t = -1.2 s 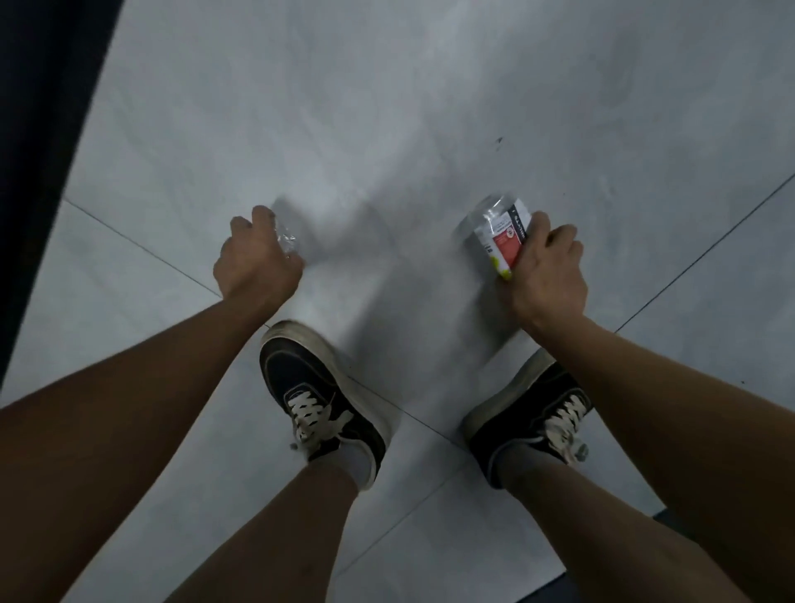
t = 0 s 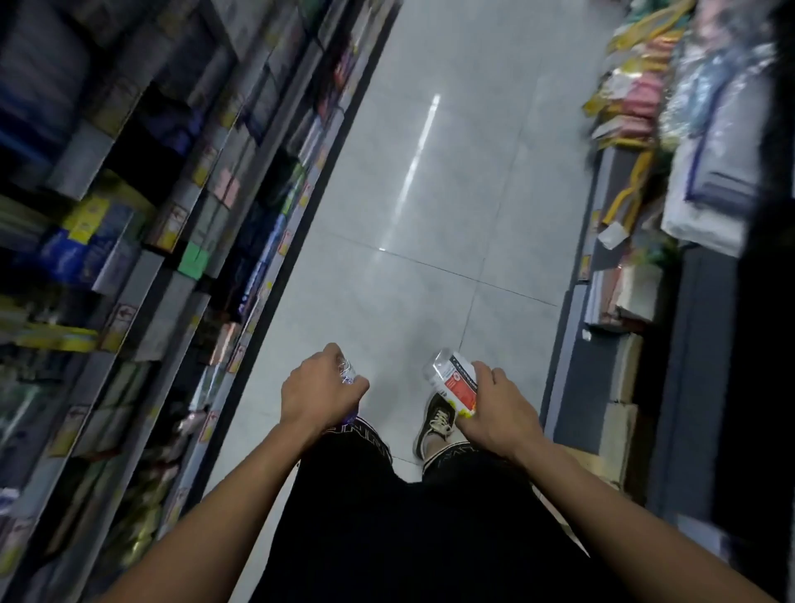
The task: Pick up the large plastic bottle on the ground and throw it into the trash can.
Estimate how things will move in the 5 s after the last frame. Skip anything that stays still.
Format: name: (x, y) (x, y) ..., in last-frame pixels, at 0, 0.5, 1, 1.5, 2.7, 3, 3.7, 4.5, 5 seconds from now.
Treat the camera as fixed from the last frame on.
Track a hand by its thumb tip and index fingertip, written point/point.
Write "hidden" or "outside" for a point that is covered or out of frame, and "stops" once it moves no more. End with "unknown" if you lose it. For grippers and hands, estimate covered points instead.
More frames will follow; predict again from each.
clear plastic bottle with red and white label: (458, 385) (450, 522) outside outside outside outside outside outside outside
small clear plastic bottle with blue label: (347, 388) (317, 405) (382, 600) outside outside outside outside outside hidden
left hand: (359, 379)/(340, 370) (339, 409)/(329, 390) outside/(403, 594) outside outside outside outside outside unknown
right hand: (454, 416)/(471, 370) (419, 552)/(476, 532) outside outside outside outside outside outside outside

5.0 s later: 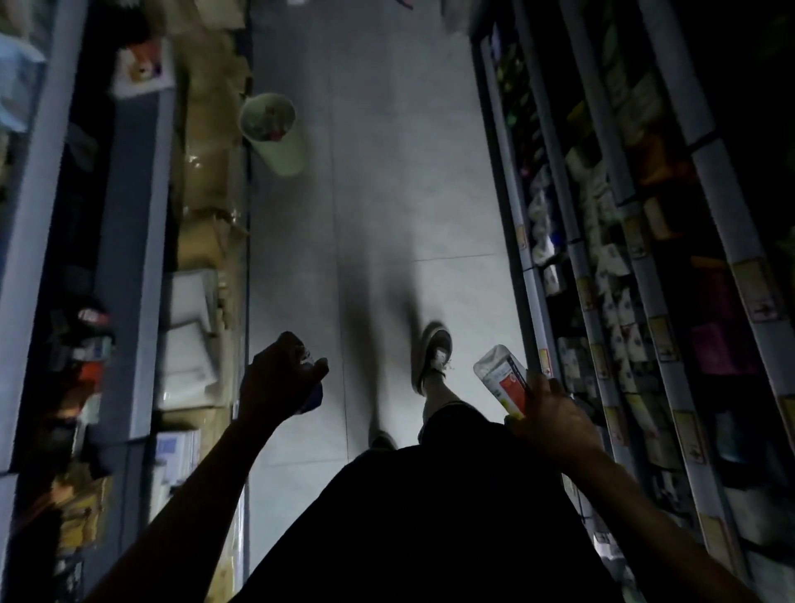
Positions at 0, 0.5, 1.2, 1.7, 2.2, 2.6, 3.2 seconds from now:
clear plastic bottle with red and white label: (509, 385) (469, 186) (408, 21) outside outside (279, 14) (278, 100)
small clear plastic bottle with blue label: (308, 379) (316, 258) (261, 45) outside outside (222, 20) (252, 109)
left hand: (327, 361)/(302, 360) (327, 242)/(305, 245) (276, 44)/(258, 42) outside outside (228, 19)/(213, 19) (259, 110)/(248, 110)
right hand: (508, 417)/(527, 383) (473, 205)/(478, 182) (404, 29)/(417, 31) outside outside (270, 7)/(283, 20) (276, 98)/(288, 104)

